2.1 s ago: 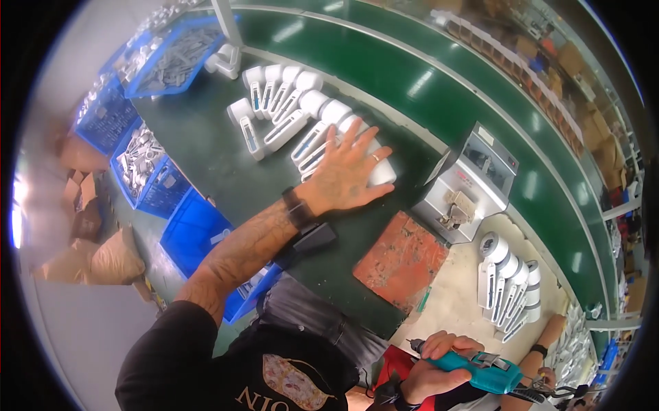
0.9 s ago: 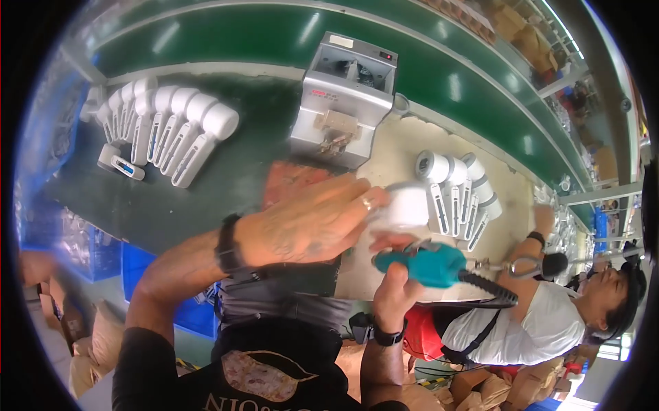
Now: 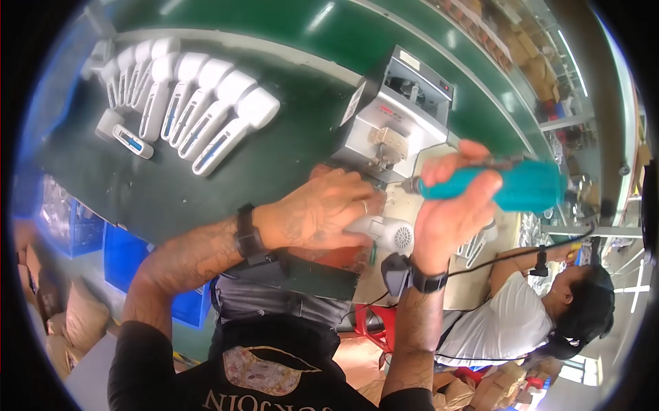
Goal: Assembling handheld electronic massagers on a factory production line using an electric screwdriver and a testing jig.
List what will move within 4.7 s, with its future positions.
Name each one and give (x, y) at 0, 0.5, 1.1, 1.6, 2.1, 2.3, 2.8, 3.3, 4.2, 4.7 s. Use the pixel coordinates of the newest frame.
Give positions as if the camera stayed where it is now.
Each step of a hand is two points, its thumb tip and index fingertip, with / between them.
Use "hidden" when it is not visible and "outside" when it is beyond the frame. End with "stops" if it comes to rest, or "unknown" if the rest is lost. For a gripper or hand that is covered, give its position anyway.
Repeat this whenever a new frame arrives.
teal electric screwdriver: (492, 186) (463, 145) (469, 215) (467, 209) (471, 146) (468, 158) (469, 238) (464, 239) (448, 326) (442, 319)
white handheld massager: (369, 226) (370, 222) (369, 224) (371, 224) (367, 222) (365, 223) (368, 221) (370, 222) (260, 150) (260, 150)
left hand: (366, 237)/(372, 213) (362, 238)/(375, 204) (363, 240)/(367, 207) (365, 237)/(376, 203) (366, 237)/(376, 204) (362, 235)/(375, 204) (362, 227)/(372, 209) (358, 224)/(376, 205) (399, 231)/(413, 206) (441, 217)/(450, 198)
right hand: (503, 184)/(461, 145) (449, 135)/(423, 129) (466, 216)/(436, 184) (461, 207)/(432, 189) (453, 127)/(430, 122) (459, 144)/(430, 137) (461, 242)/(433, 204) (445, 237)/(421, 218) (438, 344)/(420, 299) (430, 332)/(417, 289)

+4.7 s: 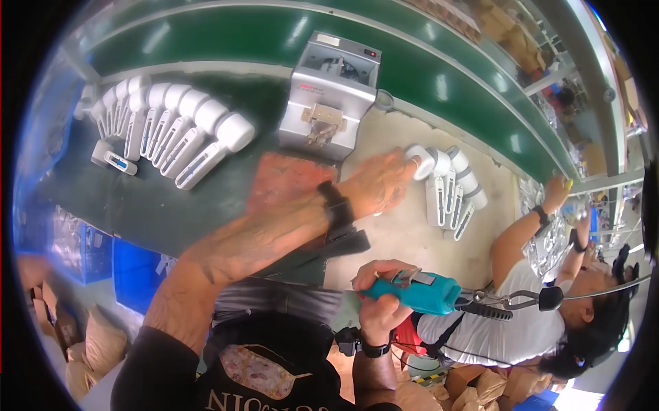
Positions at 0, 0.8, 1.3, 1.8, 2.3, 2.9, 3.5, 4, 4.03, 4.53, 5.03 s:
teal electric screwdriver: (412, 292) (417, 134) (371, 88) (400, 146) (393, 143) (381, 89) (399, 173) (395, 176) (396, 175) (421, 277) (422, 287)
white handheld massager: (412, 171) (327, 198) (320, 198) (322, 195) (322, 194) (320, 194) (319, 191) (321, 194) (323, 194) (275, 218) (93, 156)
left hand: (409, 188)/(414, 166) (318, 210)/(324, 184) (317, 216)/(328, 184) (320, 209)/(325, 179) (321, 208)/(322, 181) (316, 209)/(325, 179) (315, 202)/(324, 177) (314, 203)/(326, 179) (314, 202)/(326, 178) (257, 225)/(258, 205) (100, 168)/(87, 159)
right hand: (392, 305)/(383, 263) (413, 124)/(380, 105) (350, 82)/(339, 91) (378, 142)/(368, 128) (370, 139)/(358, 146) (357, 75)/(347, 82) (384, 170)/(365, 148) (370, 172)/(357, 169) (368, 171)/(357, 168) (469, 300)/(431, 247) (405, 301)/(389, 253)

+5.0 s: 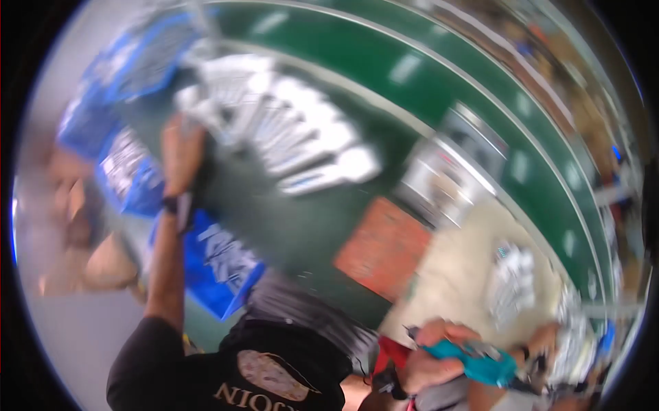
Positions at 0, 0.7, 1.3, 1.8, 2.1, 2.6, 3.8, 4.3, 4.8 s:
teal electric screwdriver: (468, 360) (456, 378) (469, 332) (503, 291) (495, 278) (497, 276) (507, 174) (505, 204) (500, 241)
white handheld massager: hidden (494, 263) (421, 262) (414, 265) (411, 265) (412, 266) (412, 252) stops
left hand: (190, 129)/(179, 113) (489, 284)/(501, 263) (411, 269)/(425, 253) (407, 273)/(418, 251) (409, 271)/(417, 250) (409, 273)/(412, 254) (407, 260)/(417, 237) (402, 263)/(414, 240) (403, 264)/(411, 241)
right hand: (453, 368)/(451, 323) (434, 384)/(436, 345) (449, 336)/(447, 300) (502, 301)/(486, 242) (497, 288)/(477, 234) (493, 282)/(475, 233) (497, 158)/(478, 152) (491, 188)/(473, 180) (488, 233)/(473, 215)

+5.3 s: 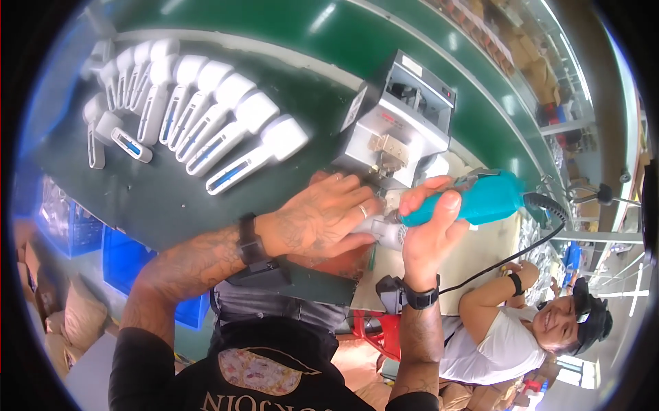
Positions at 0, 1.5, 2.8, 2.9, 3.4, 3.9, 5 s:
teal electric screwdriver: (465, 200) (461, 241) (432, 309) (430, 309) (442, 313) (442, 333) (466, 292)
white handheld massager: (371, 226) (365, 224) (74, 152) stops
white handheld massager: hidden (424, 187) (424, 187) (424, 187) (424, 187) (429, 178) (380, 236)
left hand: (367, 237)/(373, 212) (364, 234)/(376, 210) (77, 158)/(69, 160) (81, 152)/(73, 154) (102, 126)/(97, 108) (432, 222)/(439, 205) (367, 241)/(380, 219)
right hand: (458, 195)/(431, 182) (444, 242)/(426, 222) (443, 325)/(422, 286) (439, 323)/(421, 286) (429, 328)/(414, 282) (422, 346)/(416, 304) (472, 301)/(444, 252)

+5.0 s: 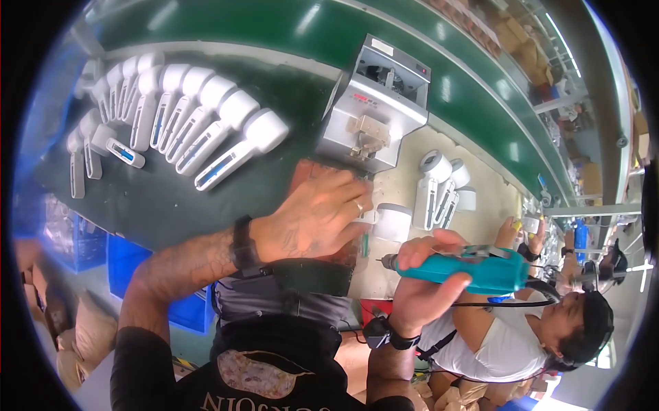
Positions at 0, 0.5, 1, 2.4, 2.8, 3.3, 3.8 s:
teal electric screwdriver: (463, 268) (465, 128) (465, 173) (449, 126) (471, 206) (457, 214) (477, 223)
white handheld massager: (371, 219) (362, 212) (361, 210) (363, 206) (368, 215) (367, 209) (369, 219)
right hand: (470, 277)/(437, 229) (463, 111)/(427, 104) (457, 163)/(423, 143) (435, 110)/(408, 104) (472, 199)/(430, 166) (444, 216)/(415, 189) (472, 220)/(443, 190)

